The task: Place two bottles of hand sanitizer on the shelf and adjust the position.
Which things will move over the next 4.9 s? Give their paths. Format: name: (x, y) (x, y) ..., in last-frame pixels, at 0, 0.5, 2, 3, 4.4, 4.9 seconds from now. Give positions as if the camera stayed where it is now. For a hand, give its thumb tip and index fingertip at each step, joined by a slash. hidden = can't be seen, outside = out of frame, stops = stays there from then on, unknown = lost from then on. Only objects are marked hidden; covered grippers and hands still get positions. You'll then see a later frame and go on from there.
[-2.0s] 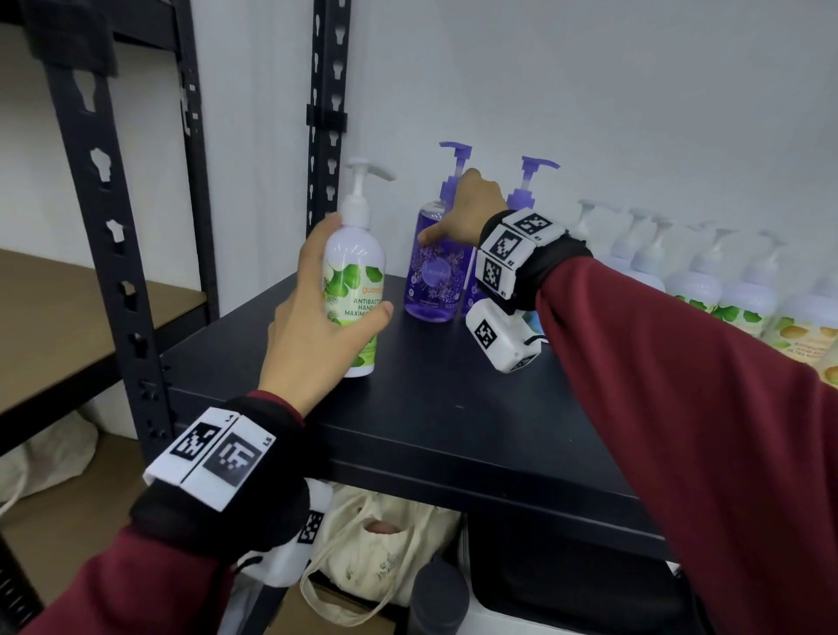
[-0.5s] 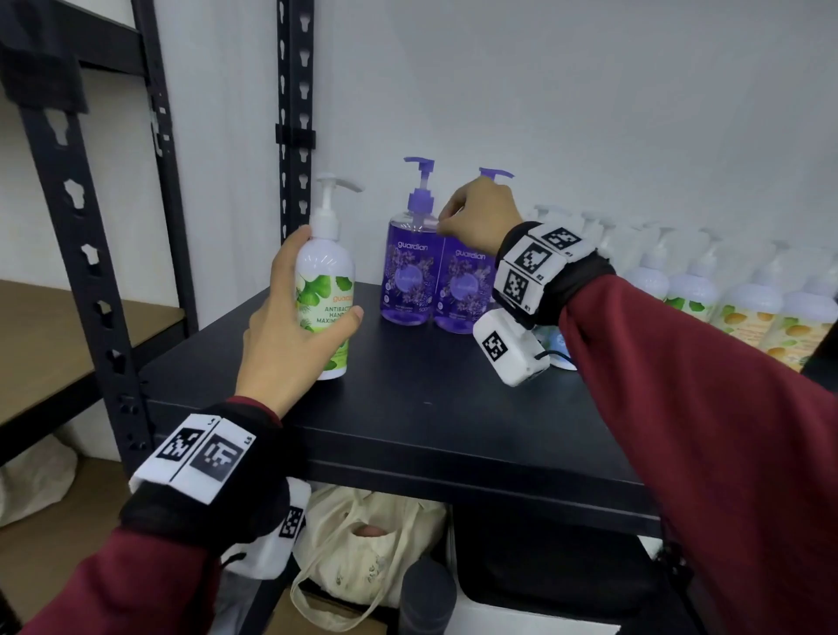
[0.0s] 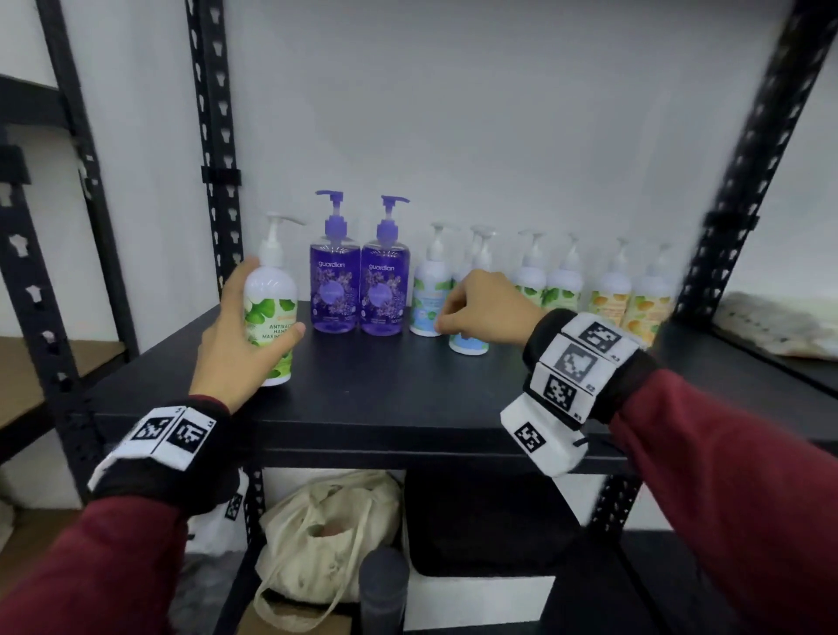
white pump bottle with green label: (271, 318) hidden hidden hidden hidden (578, 315)

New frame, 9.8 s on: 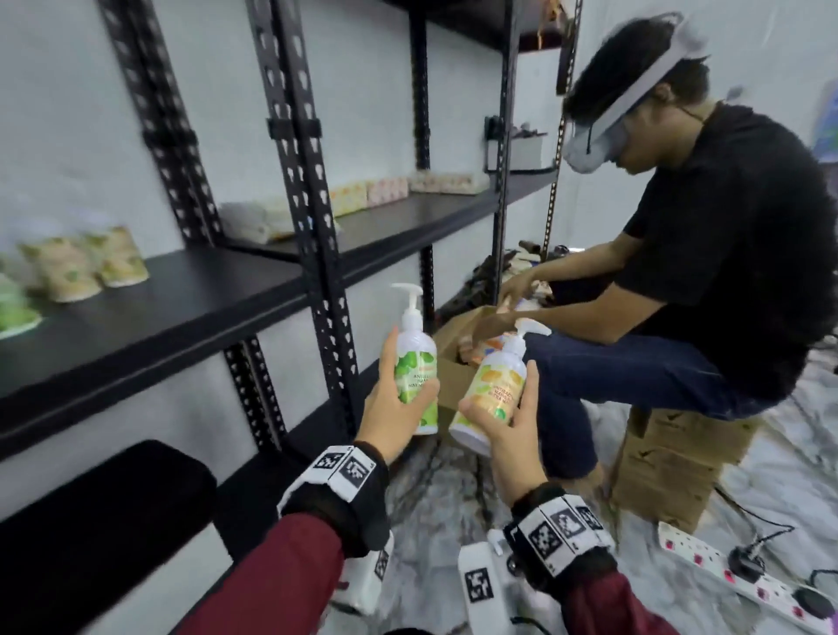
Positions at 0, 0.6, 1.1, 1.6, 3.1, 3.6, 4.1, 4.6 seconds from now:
white pump bottle with green label: (416, 373) (24, 364) outside outside outside outside stops
white pump bottle with orange label: (492, 394) (252, 318) (160, 236) (144, 219) (125, 248) stops
left hand: (438, 377)/(398, 324) (103, 359)/outside outside outside outside outside stops
right hand: (457, 405)/(526, 355) (214, 349)/(271, 263) (118, 263)/(164, 182) (127, 246)/(141, 188) (106, 242)/(122, 212) (94, 228)/(116, 203) (96, 238)/(129, 224) (101, 243)/(139, 219)

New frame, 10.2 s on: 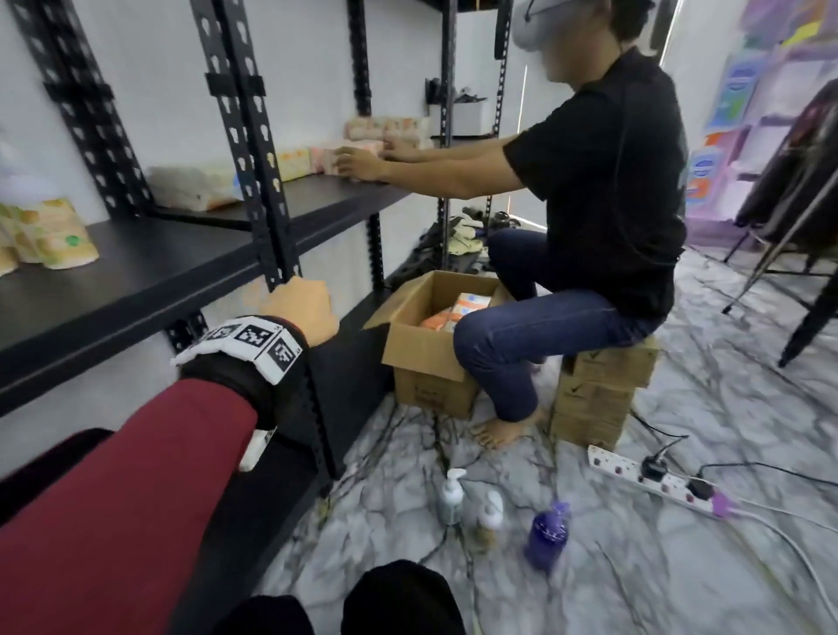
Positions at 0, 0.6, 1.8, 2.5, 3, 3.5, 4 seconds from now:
white pump bottle with blue label: (452, 500) (452, 500) (452, 495) (457, 398) (359, 325) outside hidden
purple pump bottle: (547, 538) (547, 538) (551, 530) (555, 431) (472, 341) (175, 288) outside

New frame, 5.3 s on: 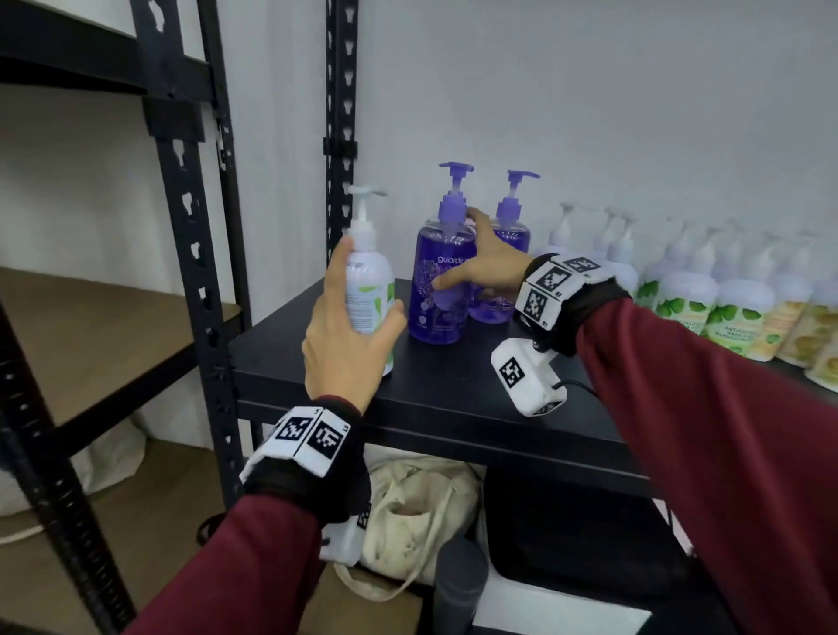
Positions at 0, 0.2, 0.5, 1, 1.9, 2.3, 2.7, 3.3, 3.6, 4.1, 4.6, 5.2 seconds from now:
white pump bottle with blue label: (369, 299) (369, 298) (367, 298) (367, 297) (366, 297) (367, 297) (366, 298) (449, 299) hidden hidden hidden hidden
purple pump bottle: (441, 276) (441, 276) (437, 273) (438, 272) (437, 272) (436, 272) (438, 273) (455, 252) stops
left hand: (402, 305)/(347, 237) (402, 304)/(346, 235) (399, 303)/(344, 235) (399, 302)/(342, 236) (398, 303)/(342, 237) (398, 301)/(345, 236) (395, 301)/(343, 237) (481, 305)/(426, 231) unknown
right hand: (433, 283)/(465, 214) (430, 279)/(456, 222) (413, 272)/(456, 223) (425, 279)/(455, 221) (415, 258)/(456, 217) (417, 260)/(453, 220) (423, 271)/(463, 221) (577, 488)/(572, 484) unknown

